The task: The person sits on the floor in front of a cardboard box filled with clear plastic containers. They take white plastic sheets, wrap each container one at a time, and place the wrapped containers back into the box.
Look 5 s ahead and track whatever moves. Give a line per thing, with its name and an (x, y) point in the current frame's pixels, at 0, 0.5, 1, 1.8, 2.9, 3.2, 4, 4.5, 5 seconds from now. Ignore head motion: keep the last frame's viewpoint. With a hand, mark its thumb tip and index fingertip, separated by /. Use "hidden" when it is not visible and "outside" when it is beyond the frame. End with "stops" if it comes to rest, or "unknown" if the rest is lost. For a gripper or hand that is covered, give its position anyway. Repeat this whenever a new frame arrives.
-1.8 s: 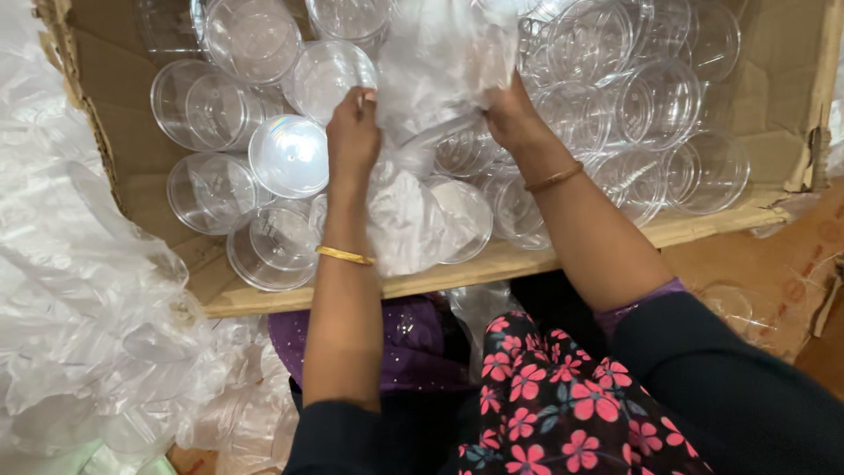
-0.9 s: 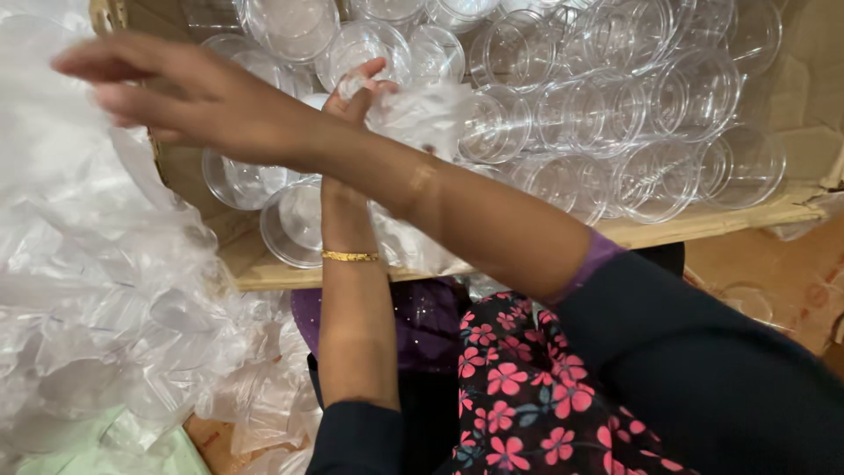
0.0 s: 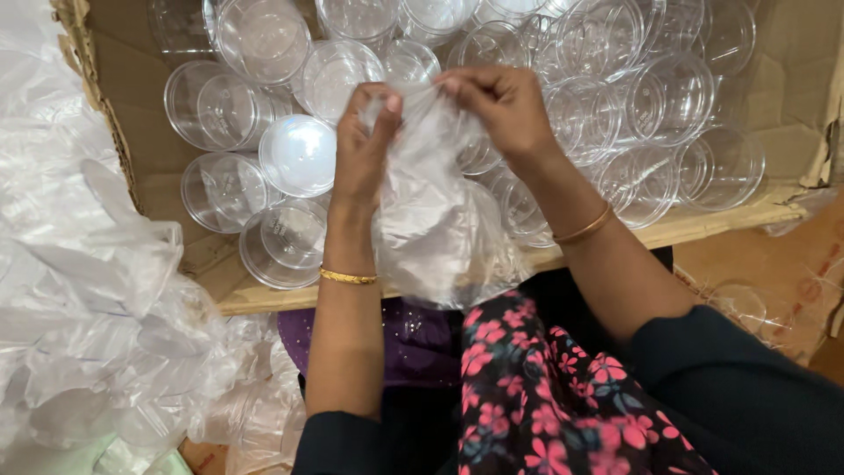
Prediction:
small bunch of thin plastic bags: (435, 224) (400, 230) (380, 208) (371, 220) (407, 146) (406, 149) (399, 154) stops
thin translucent plastic bag: (442, 172) (425, 174) (399, 118) (408, 155) (18, 42) stops
clear plastic container: hidden hidden hidden (402, 128) (22, 36) stops
thin translucent plastic bag: hidden hidden hidden hidden hidden hidden (440, 158) (441, 154) (425, 143)
left hand: (396, 103)/(396, 105) (353, 120)/(339, 139) (297, 55)/(295, 62) (349, 99)/(357, 96) (390, 115)/(386, 72) (385, 108)/(386, 79) (347, 95)/(354, 109) (378, 98)/(386, 85) (377, 94)/(398, 94)
right hand: (452, 91)/(443, 87) (497, 70)/(487, 76) (404, 25)/(402, 19) (424, 70)/(401, 95) (424, 102)/(422, 87) (418, 110)/(417, 102) (488, 52)/(472, 84) (415, 87)/(416, 81) (418, 73)/(416, 77)

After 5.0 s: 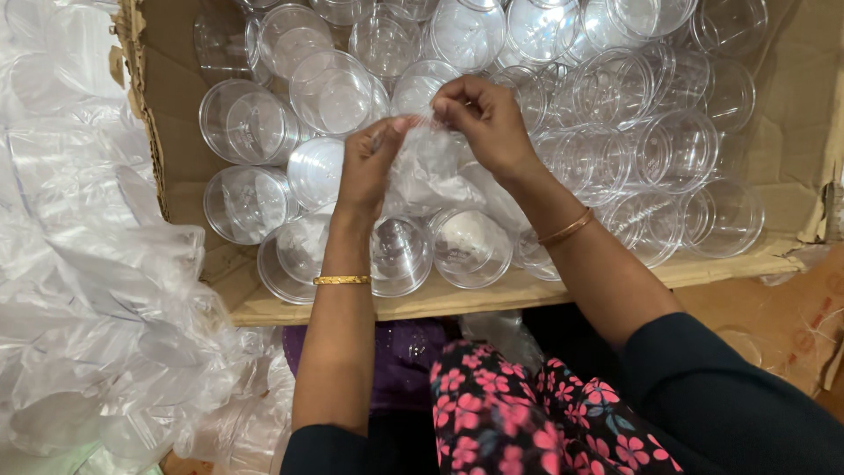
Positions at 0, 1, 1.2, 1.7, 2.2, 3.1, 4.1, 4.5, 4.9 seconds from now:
small bunch of thin plastic bags: (411, 182) (386, 184) (348, 180) (304, 175) (340, 175) (408, 176) hidden hidden hidden
thin translucent plastic bag: (442, 172) (445, 136) (443, 139) (429, 136) (396, 199) hidden hidden hidden hidden
clear plastic container: (427, 96) (427, 96) (427, 96) (422, 116) (391, 193) hidden hidden hidden hidden
clear plastic container: (332, 92) (332, 92) (332, 92) (332, 92) (332, 92) (332, 92) (332, 92) (418, 120) (413, 158)
thin translucent plastic bag: hidden hidden hidden hidden hidden (427, 156) (359, 100) (422, 114) (436, 156)
thin translucent plastic bag: hidden hidden hidden hidden hidden hidden (231, 195) (287, 187) (298, 176)
left hand: (401, 123)/(419, 125) (397, 84)/(388, 73) (394, 92)/(395, 66) (364, 103)/(383, 97) (334, 95)/(355, 95) (404, 129)/(407, 113) (289, 77)/(292, 74) (367, 96)/(380, 95) (375, 148)/(373, 139)
right hand: (441, 107)/(438, 111) (498, 65)/(496, 63) (490, 68)/(489, 63) (464, 66)/(459, 74) (353, 120)/(376, 141) (428, 121)/(434, 116) (369, 43)/(351, 36) (457, 69)/(444, 65) (442, 125)/(437, 116)

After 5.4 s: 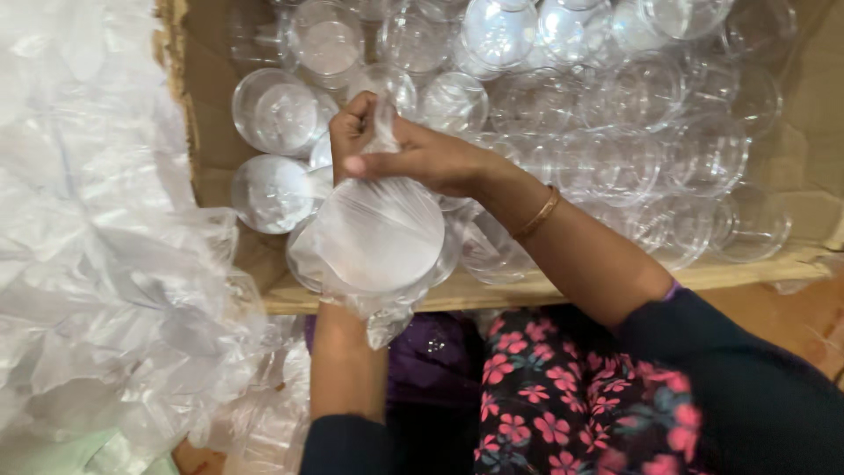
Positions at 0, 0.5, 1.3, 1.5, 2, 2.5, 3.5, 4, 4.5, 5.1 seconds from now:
thin translucent plastic bag: (359, 161) (404, 153) (432, 154) (441, 159) (510, 198) (505, 65) (480, 99) (468, 142) (161, 78) hidden
clear plastic container: (500, 29) (500, 29) (500, 29) (500, 29) (500, 29) (500, 29) (458, 120) (474, 151) (148, 73) hidden
left hand: (388, 107)/(390, 116) (364, 103)/(385, 92) (404, 114)/(414, 111) (398, 126)/(414, 139) (427, 200)/(397, 191) (446, 3)/(448, 15) (409, 114)/(409, 109) (423, 66)/(420, 56) (390, 100)/(367, 81) (387, 91)/(400, 90)
right hand: (366, 147)/(369, 156) (369, 34)/(353, 24) (462, 98)/(453, 93) (484, 114)/(489, 142) (624, 167)/(601, 179) outside (487, 124)/(476, 108) (511, 57)/(449, 90) outside/(190, 20) (571, 355)/(543, 342)

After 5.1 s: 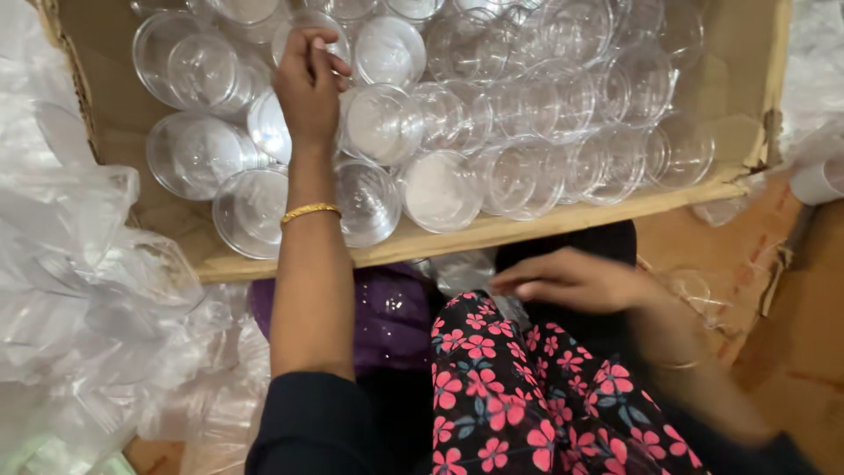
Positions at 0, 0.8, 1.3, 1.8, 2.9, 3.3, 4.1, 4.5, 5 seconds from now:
thick bunch of white plastic bags: hidden (507, 273) (464, 216) (413, 147) (408, 172) (411, 158) (410, 169) (405, 172) (360, 172)
thin translucent plastic bag: hidden hidden hidden hidden hidden hidden (416, 31) (425, 48) (430, 68)
left hand: (317, 38)/(332, 38) (367, 72)/(383, 72) (355, 57)/(480, 116) (415, 137)/(404, 116) (393, 65)/(392, 59) (382, 41)/(388, 26) (375, 29)/(385, 38) (330, 2)/(347, 34) (368, 12)/(351, 6)
right hand: (524, 292)/(498, 285) (521, 250)/(519, 229) (515, 68)/(533, 31) (413, 232)/(397, 213) (426, 74)/(427, 70) (420, 62)/(424, 61) (429, 22)/(416, 21) outside/(496, 27) (472, 2)/(476, 10)

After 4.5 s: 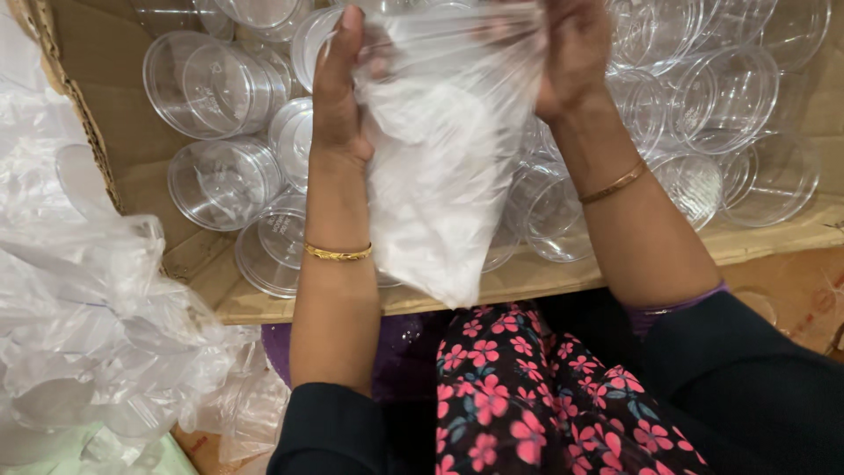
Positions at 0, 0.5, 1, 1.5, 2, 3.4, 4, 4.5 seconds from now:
thick bunch of white plastic bags: (433, 191) (388, 176) (395, 201) (367, 185) (373, 191) (382, 171) (376, 183) (312, 179)
thin translucent plastic bag: (455, 92) (465, 80) (472, 83) (394, 73) (418, 108) outside stops
clear plastic container: hidden hidden (458, 31) (387, 41) (412, 92) outside stops
thin translucent plastic bag: hidden hidden hidden hidden hidden hidden (385, 111) (367, 92)
left hand: (356, 8)/(374, 40) (401, 2)/outside (414, 24)/outside (318, 17)/(331, 7) (343, 45)/(349, 59) (359, 40)/(348, 36) (298, 42)/(310, 66) (307, 36)/(295, 34)
right hand: outside/(546, 23) outside (533, 12)/(515, 4) outside outside/(414, 20) (409, 40)/(403, 40) (505, 6)/(494, 40) (419, 6)/(417, 3)

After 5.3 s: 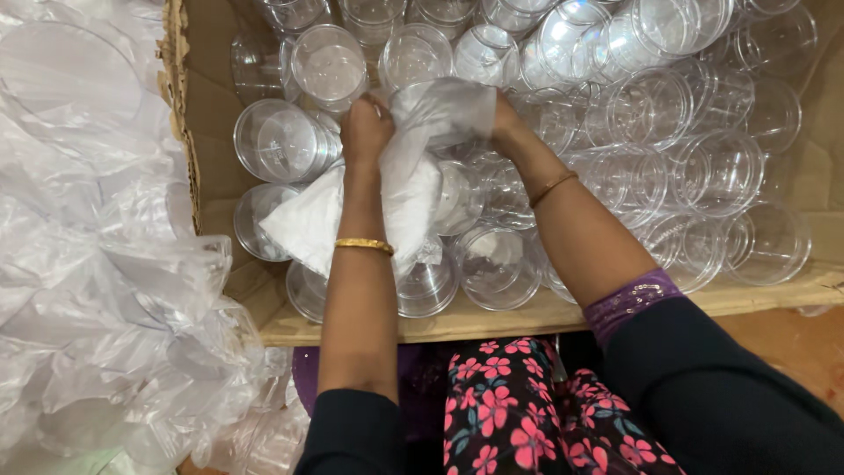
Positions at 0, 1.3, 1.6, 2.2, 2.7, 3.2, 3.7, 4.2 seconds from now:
thick bunch of white plastic bags: (363, 211) (392, 215) (386, 223) (364, 242) (335, 261) (349, 235) (352, 205) (359, 218)
thin translucent plastic bag: (438, 116) (121, 140) stops
clear plastic container: (442, 116) (119, 143) stops
thin translucent plastic bag: hidden hidden (440, 161) (440, 184) (429, 227) (483, 150) (441, 131) (469, 129)
clear plastic container: hidden hidden hidden (450, 124) (450, 124) (450, 124) (434, 108) (464, 118)
left hand: (386, 96)/(384, 94) (413, 110)/(416, 107) (412, 110)/(426, 124) (394, 141)/(371, 158) (398, 174)/(397, 168) (388, 119)/(385, 90) (391, 79)/(400, 74) (412, 79)/(410, 108)
right hand: (444, 102)/(436, 94) (444, 126)/(440, 126) (464, 106)/(456, 113) (505, 123)/(498, 116) (491, 169)/(467, 154) (494, 100)/(477, 87) (466, 67)/(455, 63) (468, 74)/(447, 87)

